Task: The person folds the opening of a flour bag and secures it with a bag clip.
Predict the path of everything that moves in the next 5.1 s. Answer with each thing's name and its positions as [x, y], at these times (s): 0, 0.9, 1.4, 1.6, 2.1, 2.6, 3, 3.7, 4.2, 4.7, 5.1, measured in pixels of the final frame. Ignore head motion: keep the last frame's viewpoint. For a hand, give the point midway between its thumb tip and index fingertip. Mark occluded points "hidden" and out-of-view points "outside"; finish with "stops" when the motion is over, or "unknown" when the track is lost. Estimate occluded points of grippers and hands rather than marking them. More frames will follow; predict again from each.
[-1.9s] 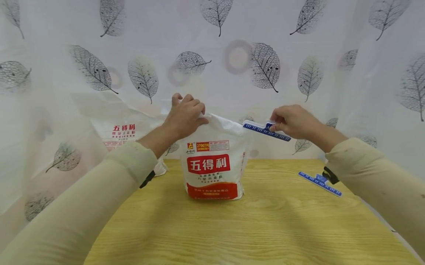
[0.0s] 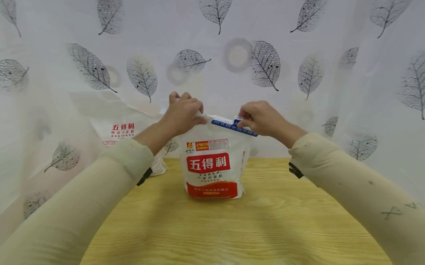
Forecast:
blue bag clip: [235, 127] [225, 121] [229, 119] stops
left hand: [204, 118] [201, 113] [187, 107] [182, 109] [174, 120] [172, 131] [175, 143] [186, 163] [192, 175] [193, 179] [193, 180]
right hand: [239, 123] [230, 117] [239, 119] [243, 124] [248, 140] [248, 154] [245, 163] [238, 175] [234, 181] [232, 182] [230, 183]

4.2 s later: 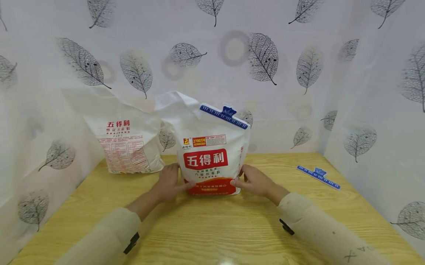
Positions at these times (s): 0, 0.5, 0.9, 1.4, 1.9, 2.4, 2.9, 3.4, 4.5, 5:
white flour bag with bold red label: [210, 148] [210, 148] [210, 148] [210, 147] [212, 144] [213, 142] [213, 141] [214, 139] [216, 134] [216, 132]
left hand: [190, 172] [191, 176] [191, 177] [191, 177] [192, 176] [193, 172] [194, 170] [195, 167] [197, 166] [197, 164]
right hand: [232, 178] [230, 178] [228, 180] [228, 179] [231, 176] [234, 175] [235, 173] [236, 171] [239, 170] [238, 168]

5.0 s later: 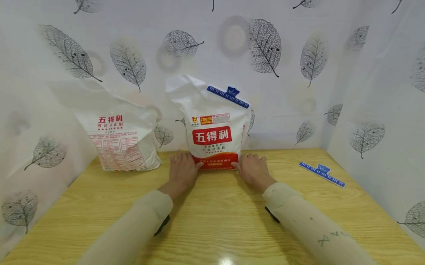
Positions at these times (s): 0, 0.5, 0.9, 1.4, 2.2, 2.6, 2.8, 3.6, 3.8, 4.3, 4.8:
left hand: [195, 161] [195, 160] [195, 159] [190, 164] [170, 170] [157, 173] [154, 173] [139, 174] [133, 176] [120, 176] [111, 174]
right hand: [238, 165] [239, 164] [239, 165] [235, 170] [222, 173] [214, 176] [209, 177] [195, 179] [193, 179] [186, 178] [179, 178]

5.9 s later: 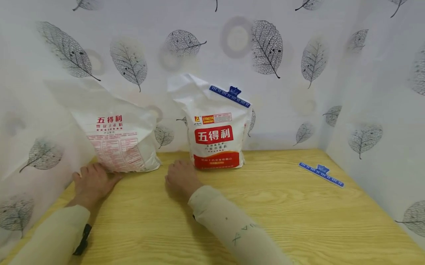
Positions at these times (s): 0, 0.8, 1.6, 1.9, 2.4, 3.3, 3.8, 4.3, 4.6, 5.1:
white flour bag with fine red print: [114, 127] [113, 129] [113, 128] [115, 129] [116, 132] [119, 137] [122, 139] [123, 139] [126, 140] [130, 142]
left hand: [111, 177] [113, 164] [111, 162] [113, 164] [115, 168] [121, 175] [124, 177] [123, 179] [125, 181] [130, 181]
right hand: [170, 176] [150, 171] [147, 168] [148, 167] [149, 167] [159, 182] [165, 182] [166, 185] [168, 187] [171, 188]

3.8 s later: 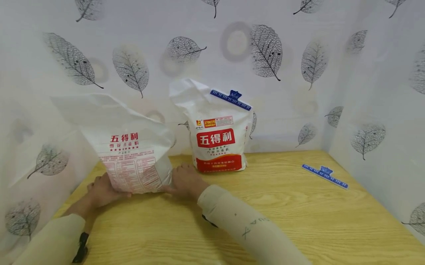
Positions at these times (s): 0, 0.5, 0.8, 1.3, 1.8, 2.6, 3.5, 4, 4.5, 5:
white flour bag with fine red print: [126, 144] [126, 144] [129, 145] [133, 147] [135, 148] [140, 149] [147, 150] [151, 150] [156, 150] [161, 150]
left hand: [127, 182] [127, 184] [128, 185] [133, 185] [135, 187] [140, 189] [145, 191] unknown
right hand: [168, 186] [169, 188] [171, 190] [174, 191] [177, 192] [180, 191] [185, 193] [187, 193] [191, 192] [196, 192]

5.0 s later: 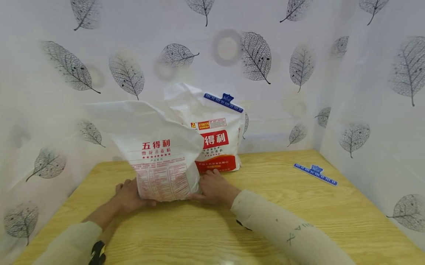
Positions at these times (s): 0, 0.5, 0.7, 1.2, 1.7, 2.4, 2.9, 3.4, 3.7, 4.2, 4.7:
white flour bag with fine red print: [157, 152] [160, 151] [162, 151] [167, 150] [171, 150] [174, 151] [176, 151] [180, 152] [184, 153] [193, 154] [199, 154]
left hand: [154, 192] [156, 191] [158, 191] [161, 190] [163, 189] [166, 190] [168, 191] [171, 191] [174, 192] [180, 193] [185, 193]
right hand: [192, 192] [193, 191] [193, 189] [196, 189] [199, 186] [202, 187] [203, 190] [209, 194] [217, 197] [223, 198] [227, 198]

